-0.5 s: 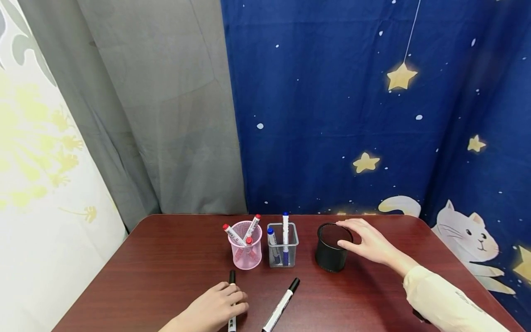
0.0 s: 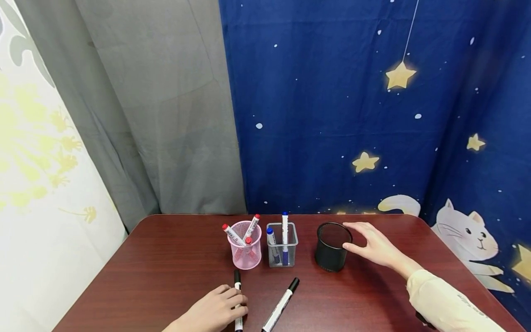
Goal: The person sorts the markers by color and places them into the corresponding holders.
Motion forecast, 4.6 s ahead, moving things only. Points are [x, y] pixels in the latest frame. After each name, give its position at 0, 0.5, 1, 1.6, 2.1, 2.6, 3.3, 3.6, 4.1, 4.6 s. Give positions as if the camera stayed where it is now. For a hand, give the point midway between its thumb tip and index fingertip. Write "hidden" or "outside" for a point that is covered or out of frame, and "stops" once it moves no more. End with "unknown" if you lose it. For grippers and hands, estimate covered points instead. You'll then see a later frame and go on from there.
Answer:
white marker with black cap: [238, 302] [237, 301] [237, 302] [238, 304] [241, 304] [255, 295] [272, 279] [276, 272] [284, 264] [293, 255]
left hand: [236, 313] [237, 315] [235, 314] [236, 318] [241, 312] [255, 300] [268, 278] [273, 273] [281, 261] [292, 253]

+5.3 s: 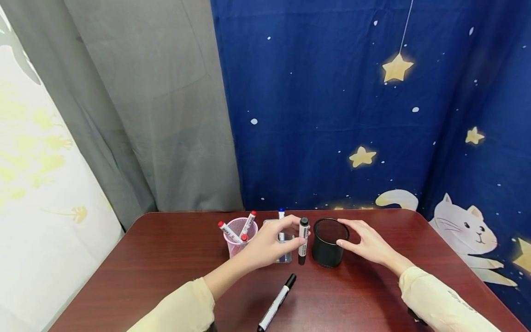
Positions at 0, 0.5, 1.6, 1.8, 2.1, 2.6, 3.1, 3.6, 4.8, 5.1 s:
white marker with black cap: [303, 241] [316, 232] [326, 218] [329, 215] [332, 214] [330, 224] [324, 234] stops
left hand: [302, 237] [315, 229] [325, 212] [328, 210] [332, 207] [332, 209] [330, 225] [308, 256] [267, 299] [267, 302]

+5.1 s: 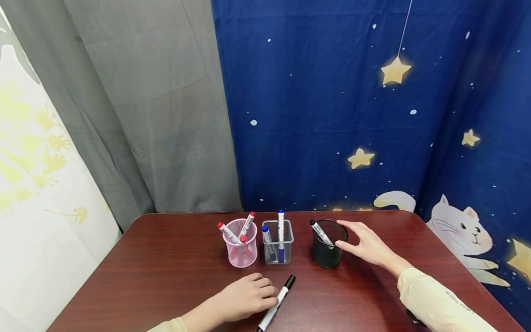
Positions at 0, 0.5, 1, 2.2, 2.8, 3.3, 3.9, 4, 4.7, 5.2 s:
white marker with black cap: [277, 302] [277, 302] [280, 303] [285, 311] [293, 315] [298, 315] [306, 323] [307, 319] [308, 294] [307, 281]
left hand: [267, 303] [270, 312] [272, 319] outside outside outside [303, 324] [304, 321] [305, 296] [305, 282]

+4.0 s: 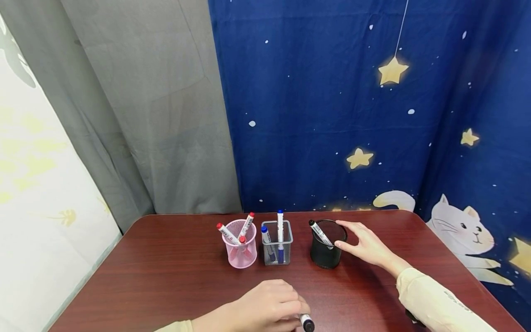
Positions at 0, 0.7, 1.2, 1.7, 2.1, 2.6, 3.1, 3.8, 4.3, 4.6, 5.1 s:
white marker with black cap: [304, 319] [305, 295] [305, 281] [308, 266] [309, 259] [313, 251] [316, 242] [316, 231] [319, 226] [321, 222] [324, 218]
left hand: [303, 321] [303, 296] [304, 282] [307, 266] [307, 257] [312, 249] [314, 239] [314, 228] [316, 222] [318, 219] [321, 215]

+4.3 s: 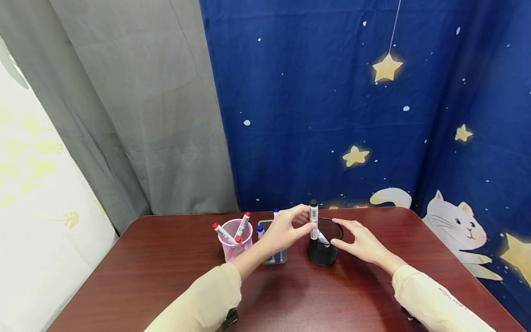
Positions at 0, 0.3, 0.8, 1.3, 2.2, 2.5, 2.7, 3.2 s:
white marker with black cap: [314, 224] [315, 220] [319, 217] [321, 213] [326, 233] stops
left hand: [311, 221] [313, 218] [316, 213] [319, 209] [321, 207] [324, 216] [322, 228] [290, 249]

